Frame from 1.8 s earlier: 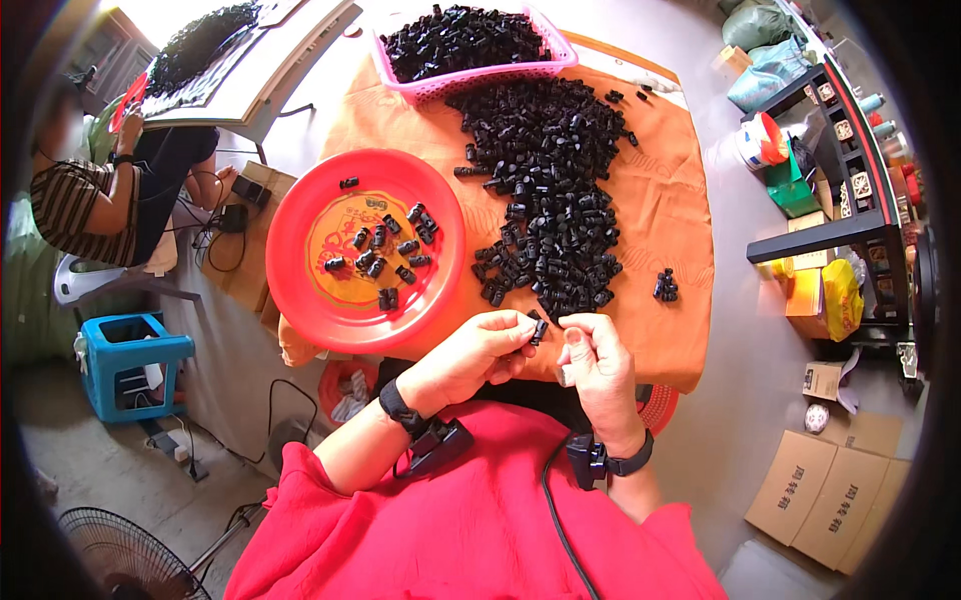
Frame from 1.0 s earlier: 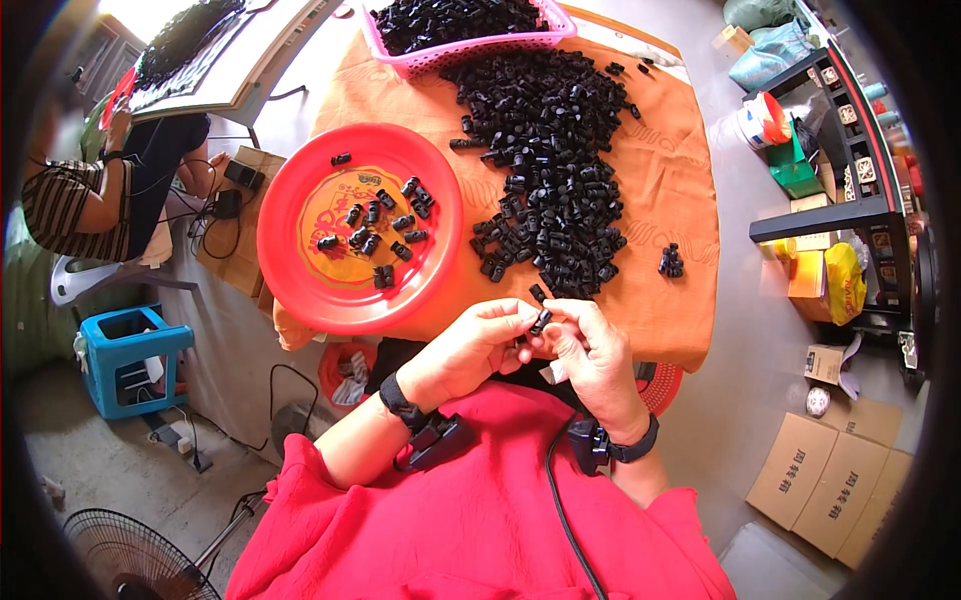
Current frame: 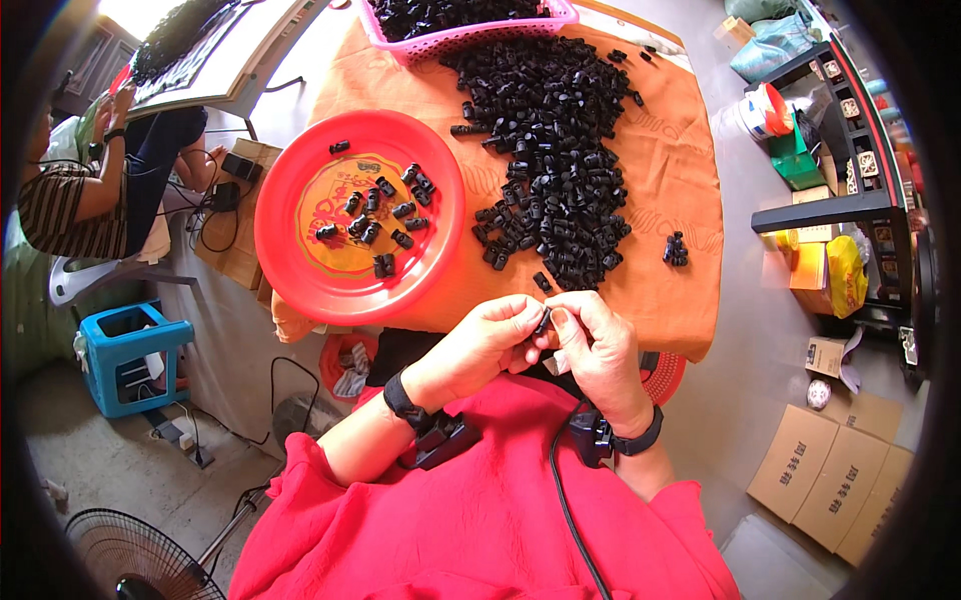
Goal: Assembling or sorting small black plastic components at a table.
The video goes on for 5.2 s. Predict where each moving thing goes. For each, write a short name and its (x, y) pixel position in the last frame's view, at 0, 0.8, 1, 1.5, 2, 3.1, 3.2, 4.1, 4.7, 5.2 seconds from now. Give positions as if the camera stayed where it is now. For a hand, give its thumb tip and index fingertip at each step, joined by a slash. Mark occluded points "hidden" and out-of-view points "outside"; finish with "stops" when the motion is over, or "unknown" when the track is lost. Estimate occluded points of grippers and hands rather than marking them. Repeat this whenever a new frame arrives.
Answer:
small metal trimming blade: (557, 361) (544, 332) (544, 332) (543, 333) (545, 325) (584, 334) (589, 335) (583, 340) (558, 359) (556, 360)
small black plastic component: (544, 321) (542, 317) (543, 318) (541, 320) (535, 327) (520, 310) (514, 307) (514, 319) hidden hidden
small black plastic component: (542, 282) (542, 282) (542, 282) (542, 282) (542, 282) (542, 282) (542, 282) (544, 296) (552, 305) (554, 306)
left hand: (535, 307)/(546, 322) (532, 304)/(546, 320) (533, 305)/(547, 320) (532, 307)/(543, 325) (532, 309)/(540, 328) (510, 288)/(527, 302) (522, 285)/(530, 300) (534, 277)/(545, 306) (533, 299)/(558, 305) (536, 305)/(558, 300)
right hand: (558, 313)/(551, 313) (562, 295)/(561, 283) (561, 294)/(561, 282) (560, 297)/(559, 285) (568, 295)/(568, 280) (590, 291)/(585, 295) (594, 290)/(591, 296) (588, 296)/(586, 299) (562, 318)/(565, 301) (568, 317)/(570, 301)

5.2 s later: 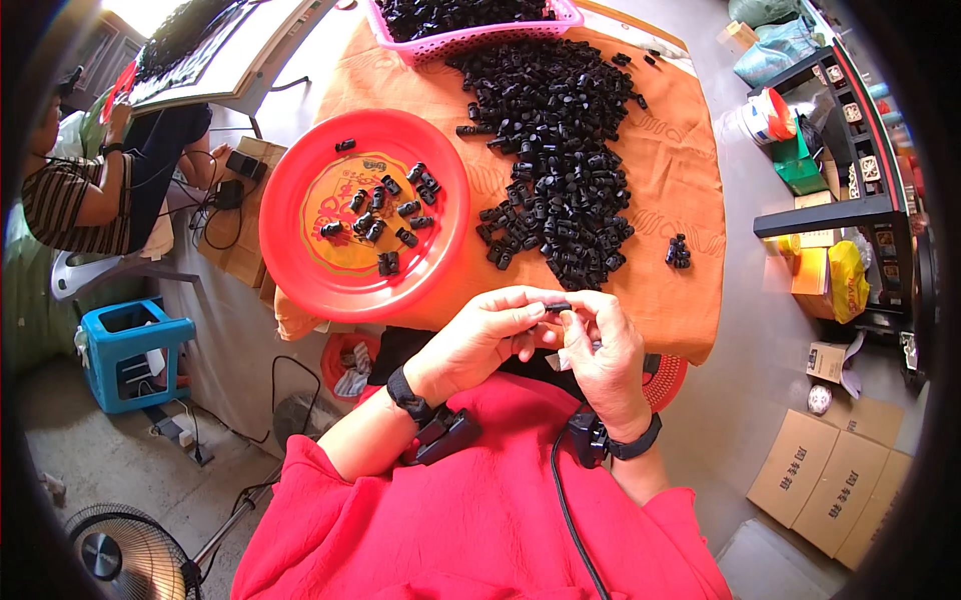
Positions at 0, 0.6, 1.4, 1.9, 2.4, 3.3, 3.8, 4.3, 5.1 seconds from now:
small metal trimming blade: (559, 360) (559, 365) (567, 355) (568, 368) (561, 367) (548, 339) (545, 335) (540, 330) (579, 315)
small black plastic component: (557, 306) (554, 313) (555, 315) (555, 323) (544, 327) (544, 321) (543, 318) (539, 317) (534, 321)
left hand: (539, 304)/(561, 300) (536, 305)/(558, 303) (544, 316)/(559, 309) (545, 316)/(557, 326) (537, 307)/(549, 322) (535, 301)/(545, 319) (534, 302)/(543, 319) (531, 302)/(537, 322) (531, 306)/(537, 326)
right hand: (571, 317)/(573, 301) (567, 318)/(566, 304) (571, 311)/(571, 309) (564, 322)/(558, 311) (560, 321)/(556, 315) (566, 300)/(567, 286) (566, 299)/(566, 284) (561, 300)/(562, 286) (603, 283)/(598, 269)

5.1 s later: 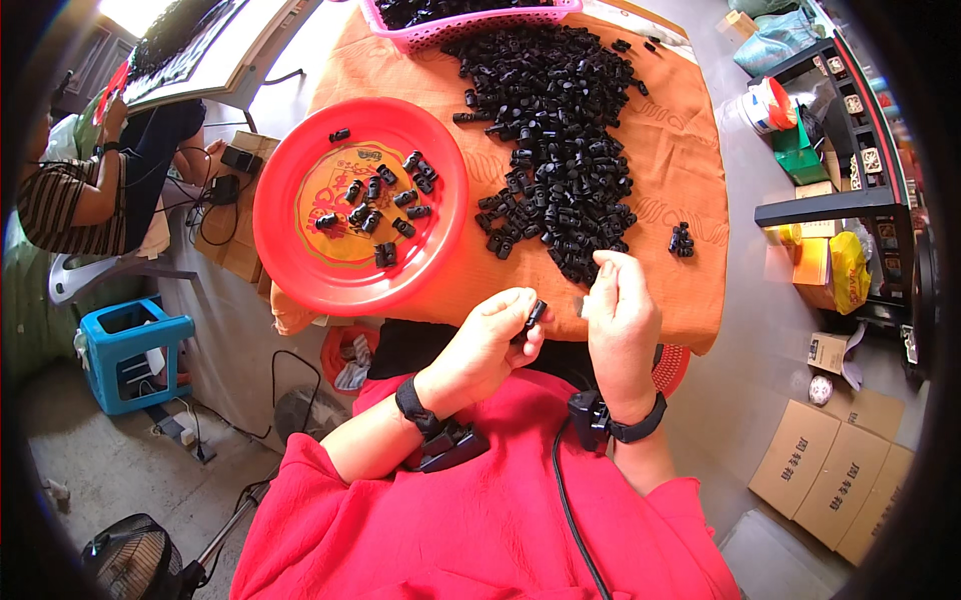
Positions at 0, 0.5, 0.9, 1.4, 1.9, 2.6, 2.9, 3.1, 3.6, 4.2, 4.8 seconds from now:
small metal trimming blade: (583, 306) (552, 339) (543, 325) (541, 325) (540, 324) (552, 326) (545, 342) (561, 334) (559, 329) (581, 309) (595, 302)
small black plastic component: (536, 312) (535, 310) (539, 310) (540, 310) (540, 309) (536, 308) (537, 304) (538, 301) (545, 282) (423, 231) (326, 195)
left hand: (533, 297)/(540, 316) (529, 291)/(542, 310) (531, 295)/(536, 314) (532, 296)/(537, 315) (532, 296)/(536, 314) (534, 296)/(543, 311) (533, 284)/(534, 302) (536, 273)/(540, 294) (543, 262)/(550, 290) (486, 224)/(495, 237) (443, 212)/(441, 175)
right hand: (606, 273)/(601, 258) (565, 294)/(562, 282) (563, 290)/(562, 275) (560, 291)/(560, 278) (560, 293)/(558, 281) (576, 285)/(570, 275) (543, 296)/(549, 291) (551, 287)/(554, 289) (557, 274)/(551, 272) (579, 258)/(571, 265) (598, 253)/(588, 260)

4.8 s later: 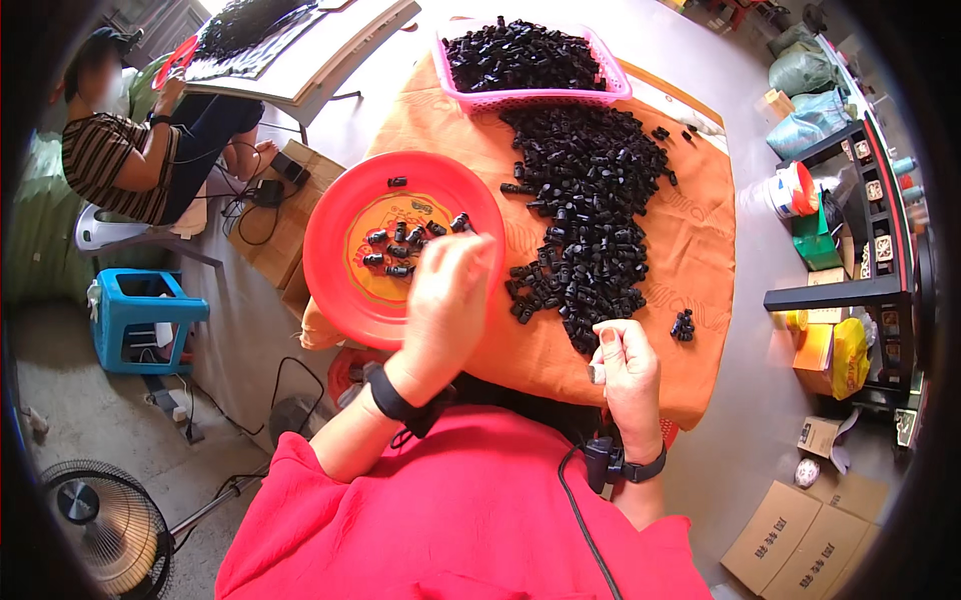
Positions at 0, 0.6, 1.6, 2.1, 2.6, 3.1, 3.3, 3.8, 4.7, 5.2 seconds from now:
small metal trimming blade: (596, 372) (610, 378) (604, 365) (586, 343) (589, 376) (576, 400) (577, 399) (562, 409) (561, 369) (554, 394)
small black plastic component: hidden hidden (578, 320) (567, 325) (560, 349) (560, 353) (564, 344) (558, 353) (559, 354) (546, 363)
left hand: (479, 273)/(483, 242) (551, 330)/(552, 287) (572, 316)/(584, 313) (560, 320)/(573, 315) (551, 344)/(566, 336) (545, 341)/(559, 339) (547, 333)/(560, 340) (547, 337)/(563, 349) (551, 337)/(563, 356) (547, 338)/(552, 356)
right hand: (605, 330)/(596, 335) (622, 338)/(612, 342) (615, 325)/(604, 329) (592, 301)/(582, 311) (590, 331)/(578, 334) (575, 355)/(567, 342) (579, 356)/(575, 343) (553, 376)/(558, 339) (579, 336)/(582, 319) (556, 353)/(562, 353)

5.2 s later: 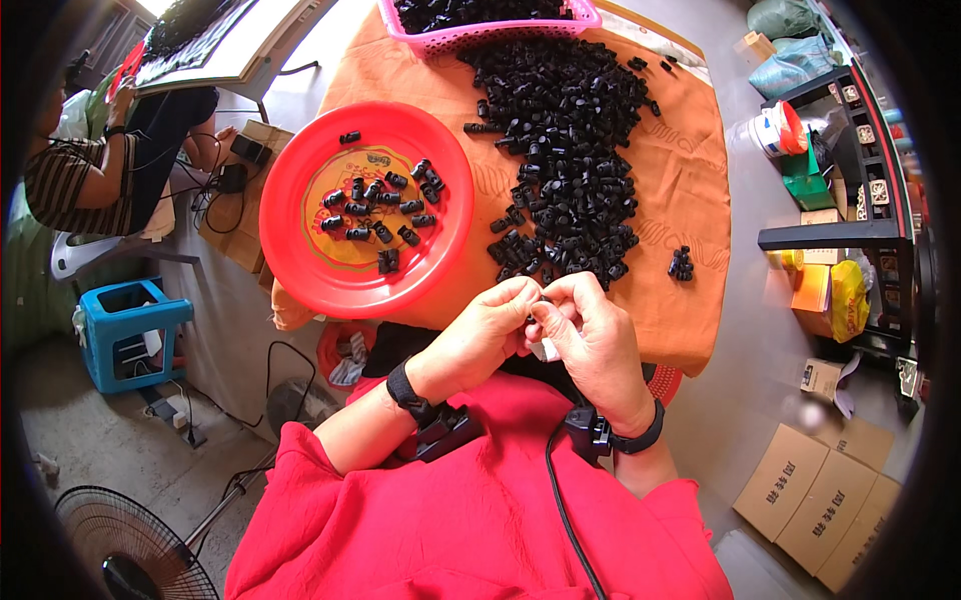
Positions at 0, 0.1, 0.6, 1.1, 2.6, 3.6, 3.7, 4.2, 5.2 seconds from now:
small metal trimming blade: (545, 349) (549, 349) (548, 334) (542, 321) (580, 296) (537, 328) (538, 329) (536, 327) (547, 358)
left hand: (532, 287)/(539, 307) (532, 285)/(540, 306) (534, 283)/(543, 306) (536, 286)/(542, 307) (523, 298)/(529, 316) (526, 296)/(531, 316) (526, 296)/(531, 316) (521, 298)/(526, 314) (525, 309)/(526, 326)
right hand: (543, 304)/(550, 303) (545, 303)/(549, 302) (558, 287)/(560, 286) (566, 280)/(565, 279) (601, 265)/(596, 256) (560, 286)/(556, 283) (560, 287)/(556, 284) (557, 287)/(557, 282) (539, 316)/(542, 314)

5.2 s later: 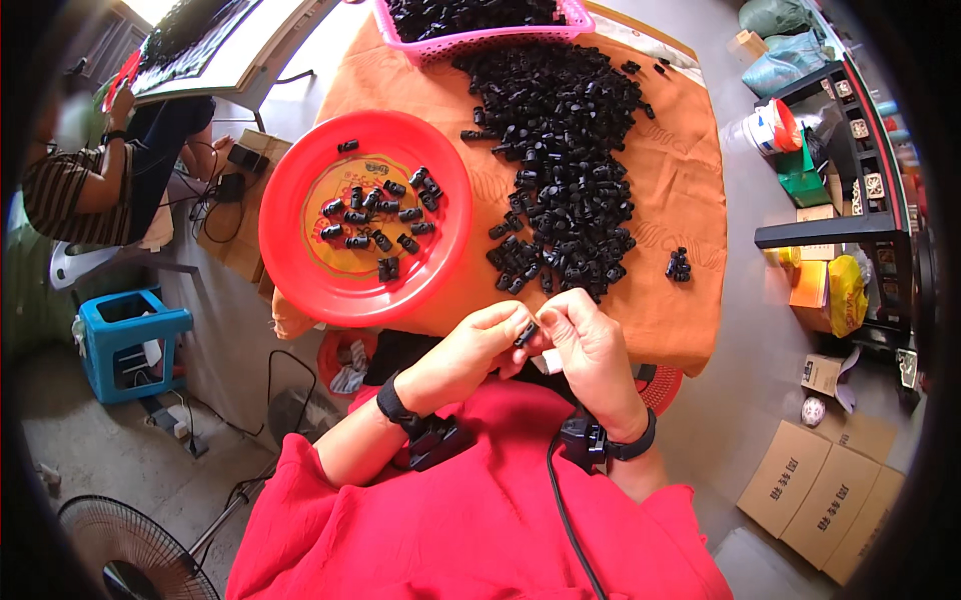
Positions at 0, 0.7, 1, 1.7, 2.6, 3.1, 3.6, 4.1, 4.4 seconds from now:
small metal trimming blade: (548, 361) (600, 335) (601, 334) (579, 360) (573, 366) (568, 371) (565, 370) (557, 384) (564, 354)
small black plastic component: hidden hidden hidden (570, 304) (564, 325) (564, 323) (554, 329) stops
left hand: (525, 314)/(526, 330) (554, 280)/(550, 259) (566, 273)/(562, 264) (556, 301)/(570, 290) (556, 312)/(568, 320) (557, 316)/(558, 325) (552, 309)/(556, 327) stops
right hand: (539, 320)/(542, 318) (608, 292)/(604, 306) (610, 290)/(605, 301) (581, 312)/(585, 300) (578, 314)/(571, 312) (567, 324)/(565, 315) (569, 319)/(565, 315) (550, 342)/(559, 308) (577, 308)/(576, 293)

